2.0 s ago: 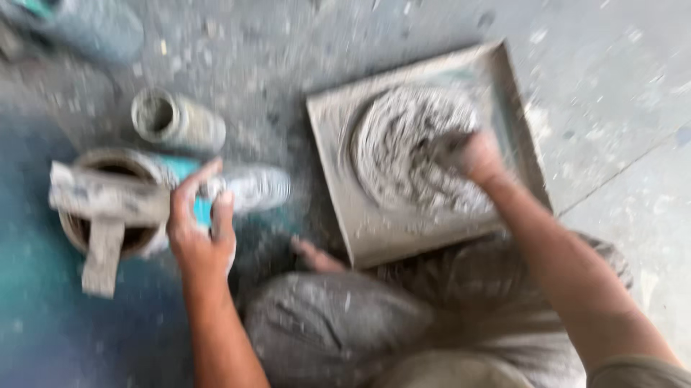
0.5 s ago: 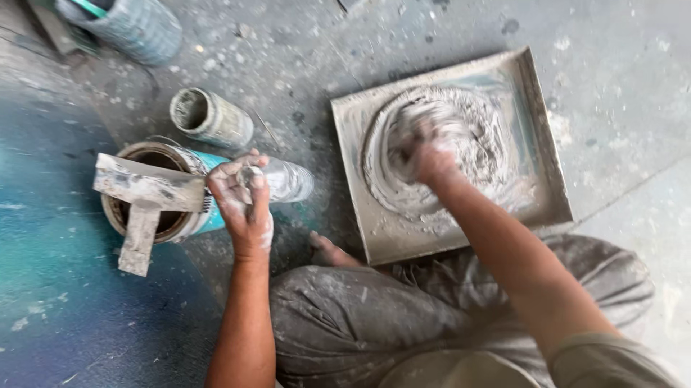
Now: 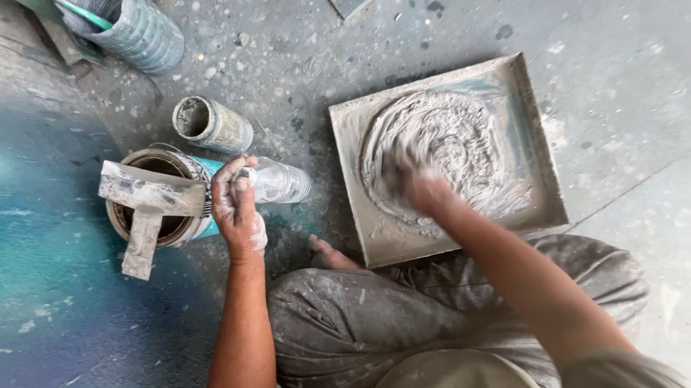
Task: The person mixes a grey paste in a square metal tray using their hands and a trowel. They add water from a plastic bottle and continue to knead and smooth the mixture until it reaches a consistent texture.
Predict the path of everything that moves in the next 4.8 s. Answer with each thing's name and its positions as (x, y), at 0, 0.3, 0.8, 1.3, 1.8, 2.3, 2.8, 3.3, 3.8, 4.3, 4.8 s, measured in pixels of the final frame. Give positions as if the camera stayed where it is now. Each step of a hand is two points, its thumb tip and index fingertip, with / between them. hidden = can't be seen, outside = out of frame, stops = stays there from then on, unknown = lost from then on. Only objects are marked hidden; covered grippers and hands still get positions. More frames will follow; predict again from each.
lump of grey paste: (434, 153) (431, 150) (427, 149) (426, 153) (438, 157) (442, 154) (444, 151) (446, 149) (446, 146) (453, 146) (452, 161)
left hand: (245, 179)/(242, 162) (249, 175)/(231, 159) (226, 171)/(202, 162) (367, 174)/(338, 141) (313, 196)/(291, 161) (327, 178)/(300, 148) (320, 176)/(296, 145) (334, 174)/(311, 145) (363, 162)/(336, 133) (359, 188)/(337, 156) (385, 170)/(362, 139)
right hand: (410, 181)/(394, 164) (409, 163)/(409, 150) (436, 163)/(432, 164) (451, 147)/(449, 143) (402, 95)/(438, 82) (366, 140)/(369, 136) (364, 137)/(369, 115) (407, 211)/(397, 198) (474, 184)/(451, 191) (381, 164)/(371, 142) (444, 118)/(442, 112)

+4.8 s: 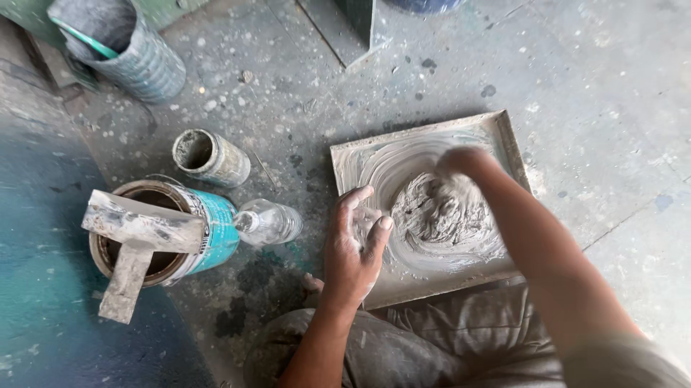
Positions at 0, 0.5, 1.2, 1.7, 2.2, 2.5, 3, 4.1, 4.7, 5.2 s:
lump of grey paste: (441, 208) (446, 201) (438, 205) (441, 208) (434, 202) (438, 210) (420, 201) (432, 204) stops
left hand: (390, 220)/(367, 188) (383, 217)/(361, 187) (404, 218)/(382, 184) (395, 207)/(376, 176) (394, 194)/(371, 164) (389, 209)/(365, 176) (386, 205)/(362, 172) (364, 217)/(336, 186) (386, 210)/(360, 178) (383, 209)/(357, 175)
right hand: (433, 167)/(431, 162) (393, 197)/(390, 192) (472, 190)/(470, 194) (474, 198)/(475, 193) (472, 187)/(470, 195) (463, 191)/(466, 186) (408, 154)/(401, 154) (405, 254)/(395, 233) (454, 232)/(432, 244) (419, 175)/(424, 159)

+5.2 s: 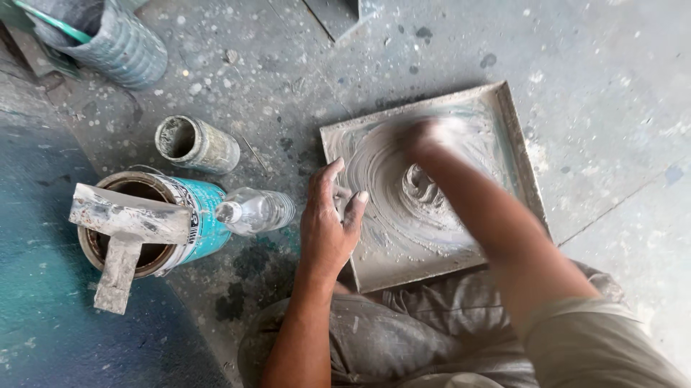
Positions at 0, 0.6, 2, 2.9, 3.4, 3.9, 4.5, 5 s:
lump of grey paste: (429, 181) (437, 187) (419, 179) (425, 179) (419, 176) (408, 185) (411, 177) (421, 170)
left hand: (367, 193)/(340, 158) (369, 181)/(343, 147) (376, 195)/(347, 155) (380, 199)/(357, 162) (383, 198)/(361, 159) (382, 209)/(362, 170) (383, 211)/(361, 173) (377, 188)/(354, 152)
right hand: (414, 152)/(419, 135) (475, 162)/(480, 160) (396, 140)/(420, 125) (481, 154)/(481, 157) (426, 139)/(419, 123) (433, 169)/(421, 150) (485, 194)/(504, 189) (459, 199)/(467, 197)

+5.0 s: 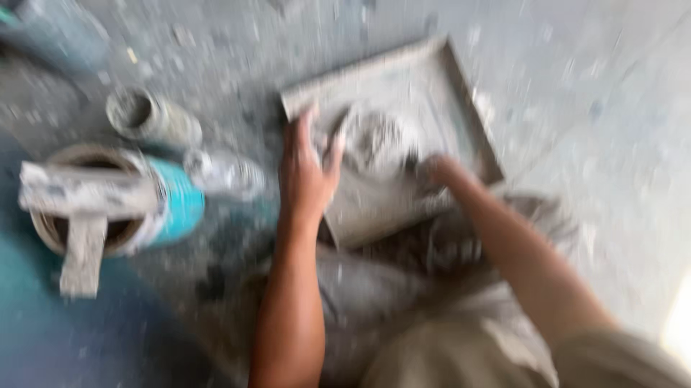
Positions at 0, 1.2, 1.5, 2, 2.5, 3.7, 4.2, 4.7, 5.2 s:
T-shaped metal trowel: (89, 205) (89, 205) (89, 205) (89, 205) (89, 205) (89, 205) (70, 178) (15, 185) (70, 243)
lump of grey paste: (378, 140) (358, 136) (364, 142) (360, 136) (385, 142) (369, 123) (362, 132) stops
left hand: (337, 140)/(310, 104) (340, 144)/(312, 108) (343, 152)/(316, 115) (335, 148)/(307, 112) (341, 136)/(312, 98) (339, 124)/(321, 96) (102, 190)/(22, 180) (77, 193)/outside (143, 243)/(39, 257)
right hand: (416, 162)/(423, 161) (384, 128)/(374, 119) (433, 164)/(414, 161) (327, 169)/(312, 167) (392, 120)/(396, 116) (368, 113)/(362, 106) (363, 122)/(358, 112) (387, 112)/(387, 111) (397, 101)/(387, 99)

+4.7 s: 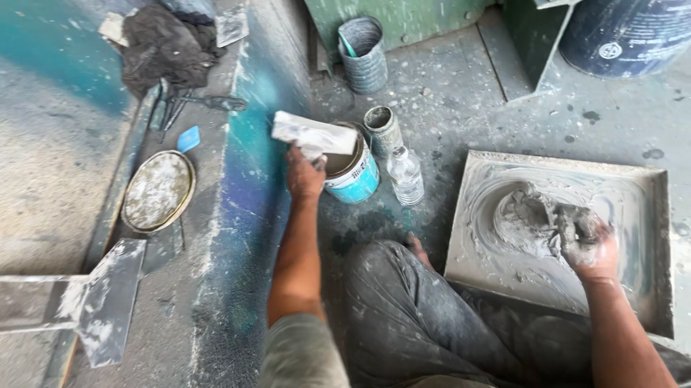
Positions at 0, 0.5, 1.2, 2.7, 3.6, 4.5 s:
T-shaped metal trowel: (313, 139) (326, 171) (569, 259) (571, 250) (562, 232) (562, 239)
left hand: (328, 158)/(296, 138) (347, 195)/(308, 171) (571, 273)/(540, 268) (567, 261)/(548, 245) (554, 247)/(538, 234) (569, 245)/(542, 239)
right hand: (564, 219)/(565, 220) (580, 213)/(571, 208) (614, 187)/(606, 185) (607, 209)/(598, 205) (612, 226)/(582, 217) outside/(677, 196)

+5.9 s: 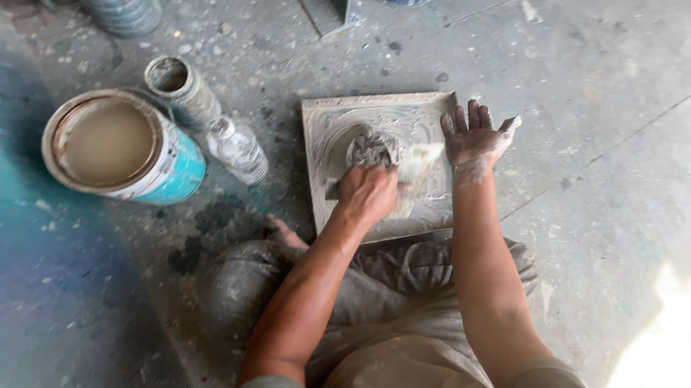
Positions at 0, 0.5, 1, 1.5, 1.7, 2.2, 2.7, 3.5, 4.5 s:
T-shaped metal trowel: (410, 176) (404, 177) (412, 179) (402, 161) (408, 158) (392, 149) (412, 167) (405, 153) (391, 138)
left hand: (407, 185)/(384, 182) (400, 182)/(379, 188) (403, 187)/(383, 192) (407, 167)/(380, 160) (416, 164)/(389, 162) (397, 151)/(379, 149) (416, 176)/(391, 168) (410, 161)/(383, 159) (397, 147)/(376, 144)
right hand: (521, 118)/(482, 106) (515, 121)/(477, 104) (523, 130)/(466, 101) (536, 129)/(486, 100) (530, 126)/(493, 101) (513, 142)/(472, 118) (566, 129)/(508, 88) (563, 131)/(509, 85) (538, 146)/(485, 105)

